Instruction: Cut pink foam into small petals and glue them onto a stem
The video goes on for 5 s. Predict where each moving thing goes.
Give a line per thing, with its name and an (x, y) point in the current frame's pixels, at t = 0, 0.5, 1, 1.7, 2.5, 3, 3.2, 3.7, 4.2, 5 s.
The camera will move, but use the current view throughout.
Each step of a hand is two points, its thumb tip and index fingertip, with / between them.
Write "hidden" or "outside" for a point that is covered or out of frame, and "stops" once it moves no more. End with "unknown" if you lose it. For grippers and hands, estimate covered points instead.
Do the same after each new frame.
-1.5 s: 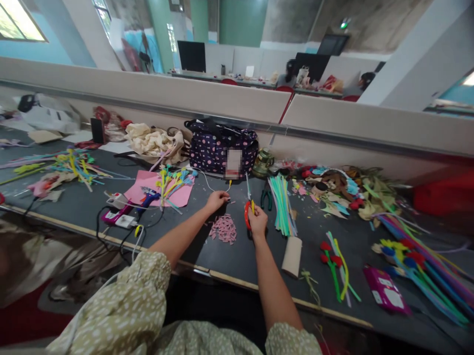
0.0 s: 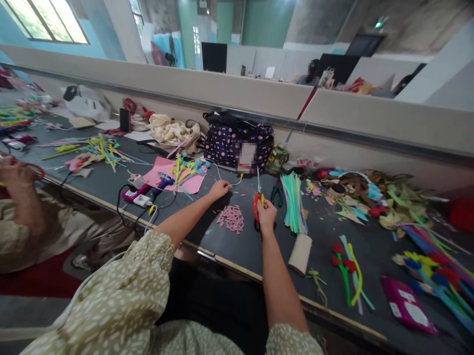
red and yellow handled scissors: (259, 198) (258, 198) (249, 200) (240, 203) stops
left hand: (231, 189)/(231, 191) (244, 197)/(244, 195) (229, 183)/(228, 182) (221, 179)/(222, 178) stops
right hand: (258, 200)/(258, 200) (257, 199)/(257, 200) (246, 203)/(252, 198) (239, 210)/(245, 200) (239, 210)/(244, 201) (238, 210)/(243, 201) (238, 209)/(243, 202) (239, 210)/(244, 202) stops

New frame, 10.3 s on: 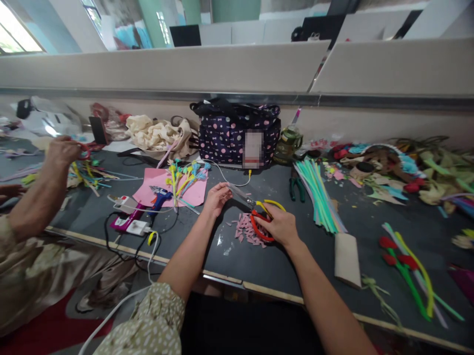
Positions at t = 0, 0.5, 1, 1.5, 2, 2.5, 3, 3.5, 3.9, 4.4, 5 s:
red and yellow handled scissors: (255, 210) (255, 210) (255, 210) (256, 207) (265, 203) stops
left hand: (230, 188)/(228, 185) (230, 189)/(227, 186) (231, 188)/(228, 186) (226, 185)/(223, 183) (235, 193)/(234, 193) (225, 190)/(223, 181) (245, 205)/(253, 199) (244, 202)/(249, 197) (238, 198)/(241, 197) (236, 196)/(239, 192) (237, 196)/(240, 197)
right hand: (257, 217)/(261, 203) (257, 216)/(261, 204) (257, 216)/(259, 205) (257, 216)/(263, 203) (265, 209)/(273, 199) (267, 208)/(274, 199) (267, 206)/(274, 198) (266, 207)/(274, 198) stops

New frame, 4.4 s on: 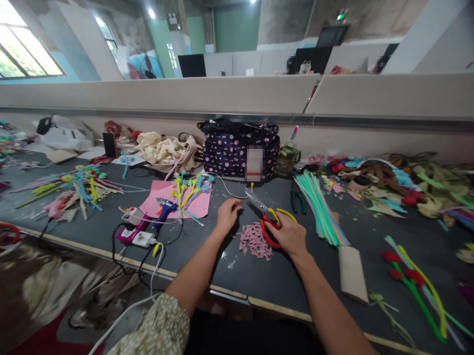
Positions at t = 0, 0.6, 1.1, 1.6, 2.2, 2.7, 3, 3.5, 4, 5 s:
red and yellow handled scissors: (266, 214) (266, 214) (265, 215) (260, 220) stops
left hand: (240, 208)/(243, 204) (241, 208)/(244, 208) (241, 203)/(239, 203) (234, 199)/(232, 198) (233, 199)/(231, 197) stops
right hand: (267, 221)/(273, 211) (267, 221)/(275, 212) (266, 222)/(272, 212) (261, 227)/(265, 215) (261, 228)/(263, 216) (261, 228)/(262, 217) (260, 229)/(262, 218) (260, 228)/(265, 214) stops

